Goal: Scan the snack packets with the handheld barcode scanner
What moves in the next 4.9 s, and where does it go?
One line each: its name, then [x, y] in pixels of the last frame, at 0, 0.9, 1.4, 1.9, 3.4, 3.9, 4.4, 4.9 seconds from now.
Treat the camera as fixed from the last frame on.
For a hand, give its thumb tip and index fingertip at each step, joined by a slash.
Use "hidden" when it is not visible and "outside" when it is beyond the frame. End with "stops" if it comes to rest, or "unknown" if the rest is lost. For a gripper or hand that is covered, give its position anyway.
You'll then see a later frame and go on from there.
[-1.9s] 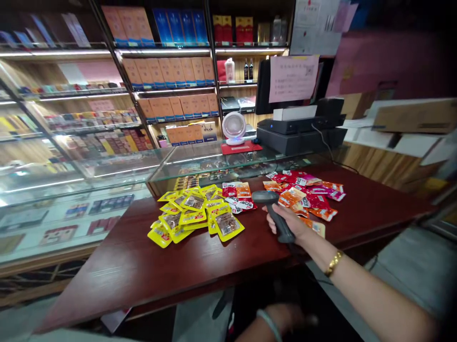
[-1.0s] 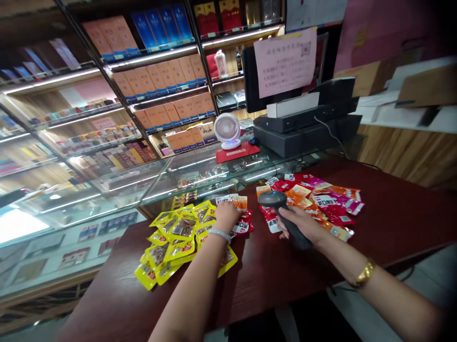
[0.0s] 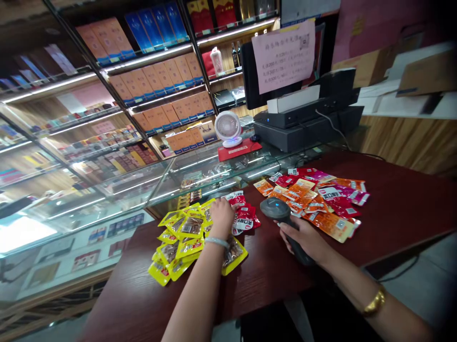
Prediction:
black handheld barcode scanner: [283, 220] [274, 218] [279, 219] [282, 218] [294, 222] [293, 223] [290, 224] [295, 222]
red snack packet: [234, 199] [253, 193] [288, 193] stops
red snack packet: [244, 211] [242, 202] [240, 198] [254, 191] [271, 188] stops
red snack packet with white label: [243, 223] [243, 223] [243, 223] [243, 223] [256, 215] [270, 225] [287, 239] [287, 239]
red snack packet: hidden hidden hidden hidden [246, 204] [249, 208] [251, 205] [270, 200]
left hand: [239, 204]/[229, 203] [249, 193]/[247, 194] [242, 199]/[231, 200] [250, 188]/[250, 193] [253, 223]/[251, 218] [253, 208]/[244, 203] [249, 211]/[239, 205] [263, 208]/[259, 200]
right hand: [280, 223]/[281, 228] [269, 221]/[271, 226] [277, 221]/[276, 224] [282, 222]/[283, 227] [296, 228]/[296, 235] [293, 229]/[294, 236] [291, 229]/[293, 237] [295, 227]/[294, 233]

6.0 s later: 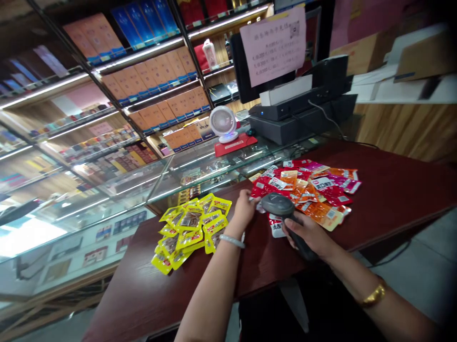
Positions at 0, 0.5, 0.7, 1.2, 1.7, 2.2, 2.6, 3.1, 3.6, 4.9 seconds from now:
black handheld barcode scanner: [285, 215] [261, 206] [251, 202] [252, 197] [253, 201] [251, 205] [250, 205] [250, 204] [251, 199] [248, 206]
red snack packet: [256, 201] [263, 188] hidden hidden hidden hidden hidden hidden hidden hidden
yellow snack packet: hidden [195, 215] [191, 222] [218, 211] [221, 207] [241, 212] [241, 212] [241, 212] [241, 212] hidden
yellow snack packet: [216, 239] [216, 239] [216, 239] [216, 239] [216, 239] [216, 239] [213, 231] [221, 225] [256, 223] [256, 223]
yellow snack packet: hidden hidden hidden hidden hidden hidden [220, 205] [220, 210] [220, 216] [224, 202]
left hand: [258, 200]/[253, 194] [219, 232]/[212, 220] [217, 237]/[208, 226] [207, 207]/[203, 209] [214, 206]/[210, 206] [209, 221]/[202, 221] [207, 215]/[203, 214] [213, 210]/[209, 211] [217, 211]/[210, 205] [223, 206]/[223, 206]
right hand: [284, 220]/[286, 227] [260, 212]/[264, 215] [248, 201]/[251, 207] [250, 197]/[253, 203] [250, 204]/[254, 207] [250, 207]/[254, 210] [250, 208]/[254, 211] [251, 207]/[253, 210] [252, 203]/[256, 206] [250, 210]/[255, 213]

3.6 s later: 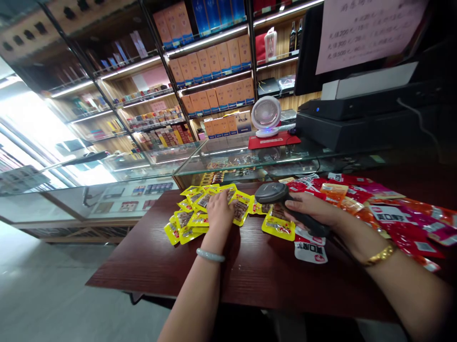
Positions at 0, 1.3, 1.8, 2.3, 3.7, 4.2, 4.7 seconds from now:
black handheld barcode scanner: [283, 199] [277, 206] [277, 206] [278, 205] [276, 208] stops
yellow snack packet: [239, 207] [248, 193] [256, 199] [256, 199] hidden hidden hidden
yellow snack packet: [228, 192] [228, 192] [231, 197] [234, 199] [256, 192] [256, 192] hidden
yellow snack packet: hidden hidden hidden hidden [212, 200] [225, 194] hidden
left hand: [237, 200]/[231, 193] [245, 197]/[244, 198] [234, 208]/[225, 197] [233, 203]/[227, 207] [239, 196]/[238, 192] [225, 198]/[217, 196] unknown
right hand: [284, 203]/[287, 209] [279, 211]/[283, 216] [278, 210]/[283, 217] [278, 209]/[281, 214] [274, 212]/[277, 217] stops

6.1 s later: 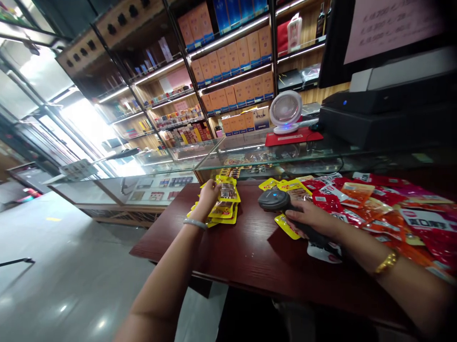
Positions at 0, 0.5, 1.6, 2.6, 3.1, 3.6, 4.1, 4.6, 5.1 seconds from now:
yellow snack packet: [226, 189] [254, 189] [281, 185] [281, 185] [281, 185] hidden hidden hidden hidden
yellow snack packet: [223, 209] [223, 209] [237, 207] [276, 223] stops
yellow snack packet: hidden [227, 187] [227, 187] [228, 187] [240, 178] [262, 175] [291, 184] [291, 184] hidden
yellow snack packet: hidden hidden hidden [249, 213] [249, 213] [249, 213] [246, 215] [245, 203] hidden
left hand: [219, 186]/[218, 188] [248, 187]/[244, 192] [235, 207]/[227, 204] [229, 191]/[218, 190] [235, 178]/[234, 179] [261, 178]/[258, 182] [245, 218]/[237, 209] [242, 204]/[233, 199] unknown

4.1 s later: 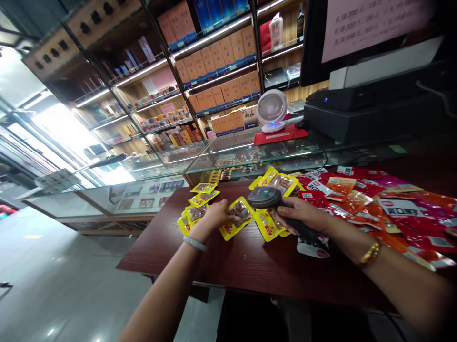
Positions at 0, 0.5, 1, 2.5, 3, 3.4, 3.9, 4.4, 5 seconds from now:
black handheld barcode scanner: [275, 203] [274, 205] [275, 203] [235, 203] [234, 205] [236, 206] [236, 202] [236, 202] [241, 193]
yellow snack packet: [236, 218] [234, 206] hidden [255, 193] [255, 193] [255, 193] [255, 193] [255, 193] hidden
yellow snack packet: [204, 198] [204, 198] [204, 198] [204, 198] [202, 203] [201, 203] [221, 206] [221, 206] hidden
yellow snack packet: [204, 188] [204, 188] [204, 188] [204, 188] [204, 188] [204, 188] [204, 188] [205, 188] [214, 188]
left hand: [237, 220]/[228, 212] [233, 206]/[224, 201] unknown
right hand: [277, 209]/[278, 214] [275, 211]/[279, 216] [277, 210]/[280, 216] [234, 207]/[237, 214] [234, 209]/[238, 216] [234, 208]/[237, 215] [236, 206]/[238, 212] [236, 205]/[238, 212] [238, 197]/[240, 202]

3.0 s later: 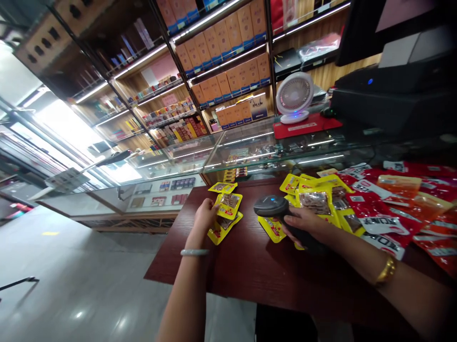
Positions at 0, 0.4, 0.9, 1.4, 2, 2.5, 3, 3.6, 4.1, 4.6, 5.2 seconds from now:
black handheld barcode scanner: [280, 212] [282, 213] [283, 209] [282, 209] [291, 199] [290, 202] [286, 209] [285, 209] [290, 203] [292, 203] [279, 224]
yellow snack packet: [228, 205] [239, 210] [273, 217] [273, 217] hidden hidden hidden hidden hidden hidden hidden
yellow snack packet: [223, 187] [223, 187] [223, 187] [227, 187] [247, 190] [269, 210] [273, 218] [273, 218] [273, 218] hidden hidden
yellow snack packet: hidden [225, 205] [225, 205] [225, 205] [225, 205] [225, 205] [228, 206] [234, 203] [245, 194] [278, 216] hidden
yellow snack packet: [223, 228] [223, 228] [223, 228] [223, 228] [223, 228] [223, 228] [223, 228] [223, 228] [223, 228] [223, 228] [234, 227]
left hand: [218, 206]/[214, 208] [223, 216]/[215, 219] [243, 194]/[242, 196] [230, 189]/[216, 189] [243, 197]/[233, 187] [266, 203]/[260, 191] [221, 207]/[216, 208] [231, 204]/[223, 205] [239, 194]/[233, 193] [261, 211]/[254, 199] [229, 230]/[219, 227]
right hand: [284, 218]/[283, 224] [284, 217]/[282, 223] [287, 215]/[283, 220] [286, 213]/[282, 219] [293, 206]/[287, 209] [293, 210]/[287, 212] [288, 216]/[285, 219] [288, 215]/[284, 219] [291, 208]/[286, 211] [294, 209]/[289, 212] [281, 229]/[282, 236]

